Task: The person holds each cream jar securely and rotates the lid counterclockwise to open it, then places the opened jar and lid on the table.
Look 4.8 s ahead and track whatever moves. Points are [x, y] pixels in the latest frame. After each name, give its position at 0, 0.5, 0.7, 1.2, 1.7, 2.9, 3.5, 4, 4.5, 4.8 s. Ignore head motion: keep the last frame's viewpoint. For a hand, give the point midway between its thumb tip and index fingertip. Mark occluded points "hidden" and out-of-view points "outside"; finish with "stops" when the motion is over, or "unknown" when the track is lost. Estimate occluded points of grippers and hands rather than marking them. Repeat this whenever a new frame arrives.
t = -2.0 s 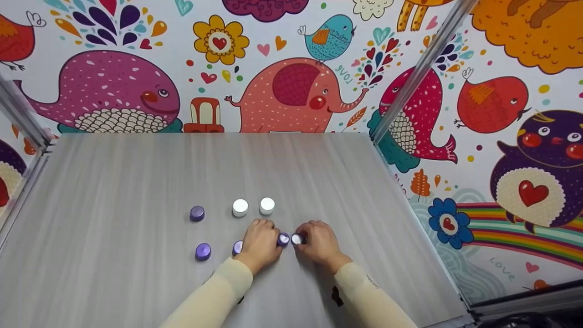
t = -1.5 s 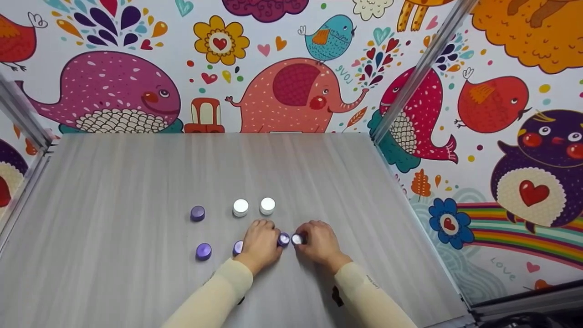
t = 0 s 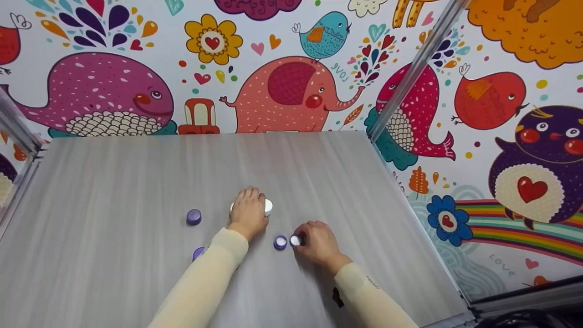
white cream jar: [266, 209] [267, 211] [268, 212] [270, 218] [273, 216] [268, 221] [271, 223] stops
white jar lid: [267, 205] [270, 209] [271, 212] [273, 216] [276, 215] [271, 220] [274, 221] stops
left hand: [262, 210] [266, 212] [267, 216] [267, 223] [271, 222] [266, 226] [269, 228] stops
right hand: [296, 244] [296, 245] [296, 245] [296, 245] [296, 244] [298, 242] [279, 227] [273, 225] stops

